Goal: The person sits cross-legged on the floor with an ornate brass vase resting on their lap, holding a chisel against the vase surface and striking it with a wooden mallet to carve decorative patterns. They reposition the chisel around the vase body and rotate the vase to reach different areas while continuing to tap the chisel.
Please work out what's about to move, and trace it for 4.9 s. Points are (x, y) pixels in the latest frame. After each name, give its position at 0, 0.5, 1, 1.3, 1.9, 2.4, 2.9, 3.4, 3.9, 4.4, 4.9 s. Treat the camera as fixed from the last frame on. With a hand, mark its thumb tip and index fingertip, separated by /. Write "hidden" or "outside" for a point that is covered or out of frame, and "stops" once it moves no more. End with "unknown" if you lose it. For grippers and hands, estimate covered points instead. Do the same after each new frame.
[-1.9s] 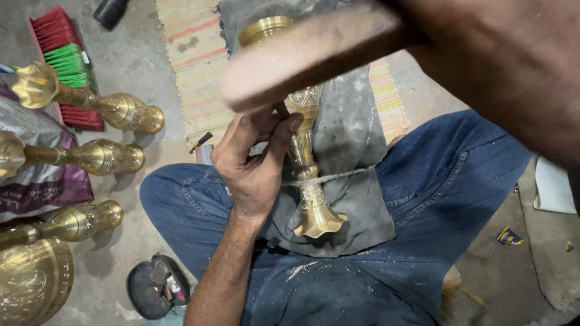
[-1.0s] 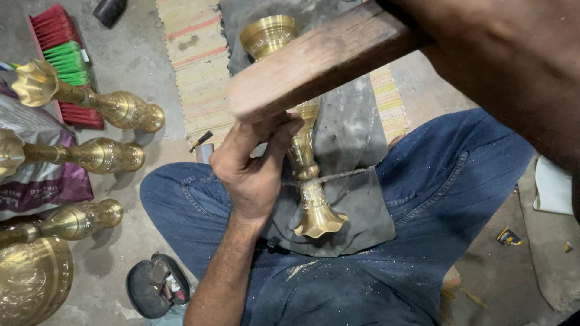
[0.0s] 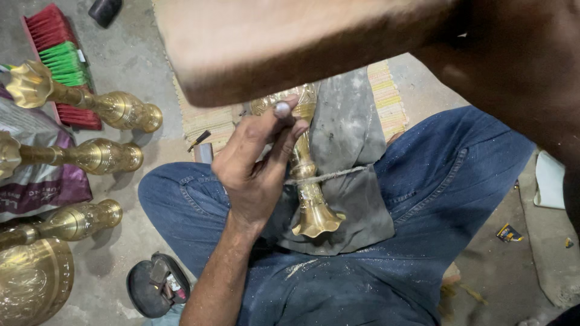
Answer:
wooden mallet stick: (326, 36) (323, 42) (332, 58) (394, 23) (339, 61) (340, 62) (364, 45) (341, 64) (368, 54) (357, 61) (337, 91)
left hand: (302, 130)/(286, 107) (296, 126)/(277, 107) (282, 127)/(280, 113) (284, 127)/(276, 97) (284, 130)/(278, 102) (284, 128)/(280, 104) (284, 130)/(281, 104) (278, 125)/(277, 101) (281, 130)/(277, 108) (292, 127)/(288, 102) (277, 139)/(272, 114)
right hand: (412, 41)/(419, 18) (380, 47)/(379, 16) (375, 41)/(374, 15) (387, 41)/(400, 31) (397, 45)/(397, 17) (401, 48)/(401, 25) (401, 51)/(403, 25) (388, 49)/(397, 10) (405, 25)/outside (420, 48)/(427, 20) (402, 56)/(409, 29)

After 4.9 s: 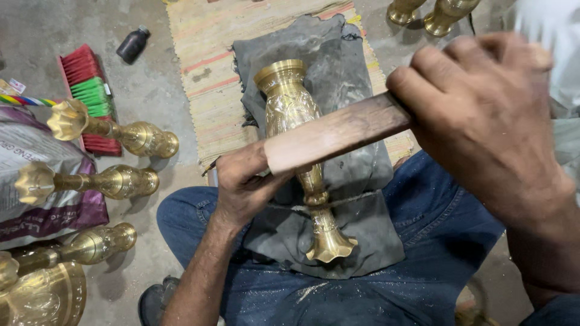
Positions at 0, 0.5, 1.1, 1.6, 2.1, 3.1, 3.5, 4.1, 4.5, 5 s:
wooden mallet stick: (349, 129) (350, 119) (407, 35) (331, 57) (325, 107) (316, 78) (329, 83) (332, 101) (332, 86) (340, 104)
dark metal chisel: hidden hidden (302, 144) (303, 144) (305, 146) (305, 148) (304, 150) (301, 147) (298, 145) (303, 158)
left hand: (295, 169)/(291, 148) (300, 165)/(291, 148) (308, 159)/(299, 136) (308, 160)/(297, 137) (309, 161)/(300, 140) (308, 165)/(299, 144) (306, 164)/(299, 143) (303, 158)/(298, 146) (306, 159)/(295, 144) (310, 170)/(303, 157)
right hand: (403, 102)/(408, 83) (401, 98)/(398, 64) (389, 70)/(420, 57) (378, 89)/(386, 60) (376, 87)/(381, 66) (368, 101)/(376, 70) (376, 103)/(384, 77) (379, 91)/(396, 73) (371, 103)/(373, 67) (395, 94)/(401, 71)

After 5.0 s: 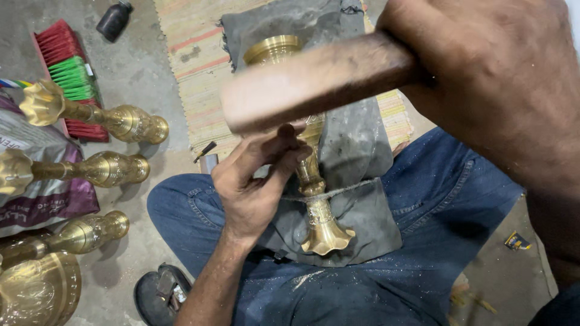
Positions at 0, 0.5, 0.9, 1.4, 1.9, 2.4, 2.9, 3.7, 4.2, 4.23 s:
wooden mallet stick: (331, 78) (326, 98) (325, 61) (327, 78) (279, 45) (249, 37) (226, 62) (354, 58) (375, 81) (377, 80)
dark metal chisel: (292, 139) (294, 133) (295, 129) (298, 127) (210, 153) (254, 148) (267, 138) (314, 134) (321, 129) (321, 128)
engraved brass vase: (305, 149) (305, 149) (305, 149) (305, 149) (293, 144) (295, 147) (292, 146) stops
left hand: (300, 153)/(292, 139) (302, 153)/(295, 131) (302, 148)/(287, 124) (305, 150)/(291, 129) (221, 155)/(211, 139) (264, 150)/(259, 138) (283, 156)/(269, 129) (315, 161)/(308, 124) (321, 159)/(314, 125) (321, 158)/(315, 124)
right hand: (392, 66)/(400, 38) (385, 83)/(391, 56) (375, 77)/(373, 35) (376, 80)/(388, 48) (303, 127)/(280, 28) (277, 132)/(294, 36) (273, 132)/(262, 39) (372, 103)/(380, 55) (394, 102)/(403, 69) (394, 101)/(405, 70)

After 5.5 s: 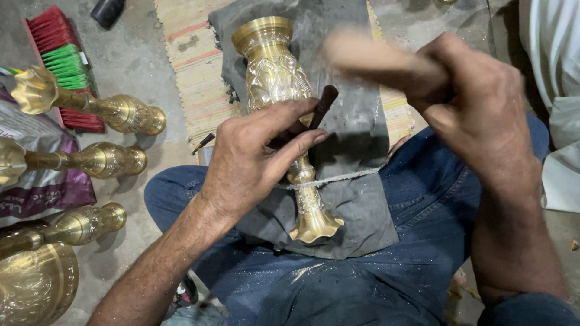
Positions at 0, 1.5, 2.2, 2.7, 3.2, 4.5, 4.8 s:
wooden mallet stick: (390, 63) (379, 78) (376, 70) (371, 76) (370, 72) (351, 52) (356, 66)
dark metal chisel: (320, 111) (316, 116) (312, 114) (307, 115) (303, 117) (294, 111) (293, 114)
left hand: (319, 142)/(315, 107) (314, 145)/(306, 110) (313, 142)/(304, 108) (309, 142)/(300, 110) (306, 140)/(298, 111) (298, 137)/(284, 108) (296, 138)/(286, 114)
right hand: (406, 95)/(422, 63) (414, 88)/(416, 66) (401, 82)/(420, 59) (409, 90)/(418, 63) (400, 88)/(417, 53) (390, 72)/(404, 33) (388, 72)/(401, 38)

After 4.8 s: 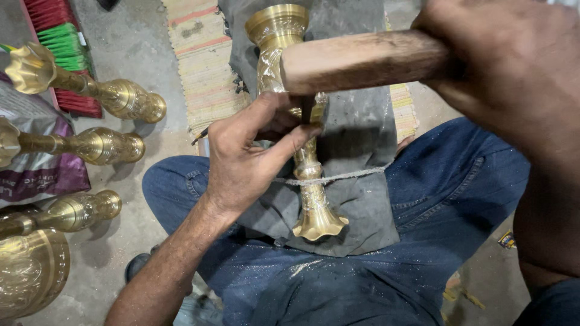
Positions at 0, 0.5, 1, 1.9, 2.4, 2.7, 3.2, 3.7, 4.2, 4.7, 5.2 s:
wooden mallet stick: (373, 61) (368, 58) (402, 17) (364, 17) (345, 49) (401, 8) (332, 35) (276, 5) (290, 10) (349, 23) (388, 47)
dark metal chisel: (307, 107) (302, 108) (300, 106) (294, 105) (292, 109) (287, 102) (288, 98) (193, 133) (268, 128) (320, 108) (326, 108)
left hand: (308, 132)/(300, 106) (307, 131)/(296, 106) (303, 131)/(292, 98) (303, 129)/(289, 103) (301, 128)/(292, 109) (298, 126)/(281, 106) (303, 124)/(285, 108) (212, 133)/(196, 124) (283, 138)/(263, 113) (327, 128)/(311, 95) (327, 129)/(316, 96)
right hand: (407, 69)/(423, 34) (412, 67)/(425, 38) (404, 54)/(415, 40) (411, 51)/(413, 21) (407, 49)/(408, 23) (403, 49)/(399, 20) (385, 38)/(390, 14) (311, 79)/outside (310, 94)/outside (399, 49)/outside (440, 46)/outside

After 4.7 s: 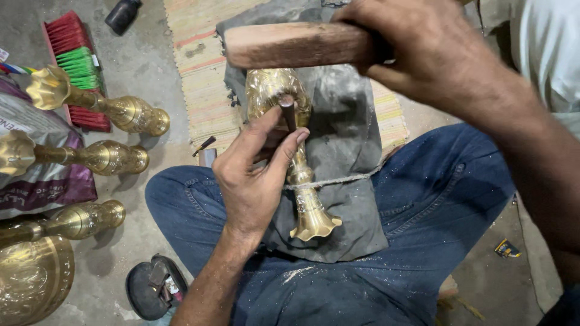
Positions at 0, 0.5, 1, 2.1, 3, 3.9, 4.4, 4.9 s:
wooden mallet stick: (313, 45) (347, 64) (340, 50) (318, 36) (323, 72) (316, 58) (319, 72) (307, 50)
dark metal chisel: (290, 118) (295, 117) (292, 115) (286, 116) (286, 121) (282, 118) (281, 121) (278, 122)
left hand: (298, 135)/(281, 107) (298, 136)/(285, 107) (295, 135)/(281, 105) (296, 135)/(278, 108) (294, 137)/(279, 114) (291, 138)/(276, 109) (291, 140)/(272, 115) (289, 141)/(272, 117)
right hand: (359, 66)/(348, 20) (391, 63)/(400, 24) (382, 57)/(390, 38) (376, 67)/(388, 41) (379, 73)/(381, 50) (367, 67)/(374, 46) (368, 76)/(368, 52) (362, 69)/(365, 48)

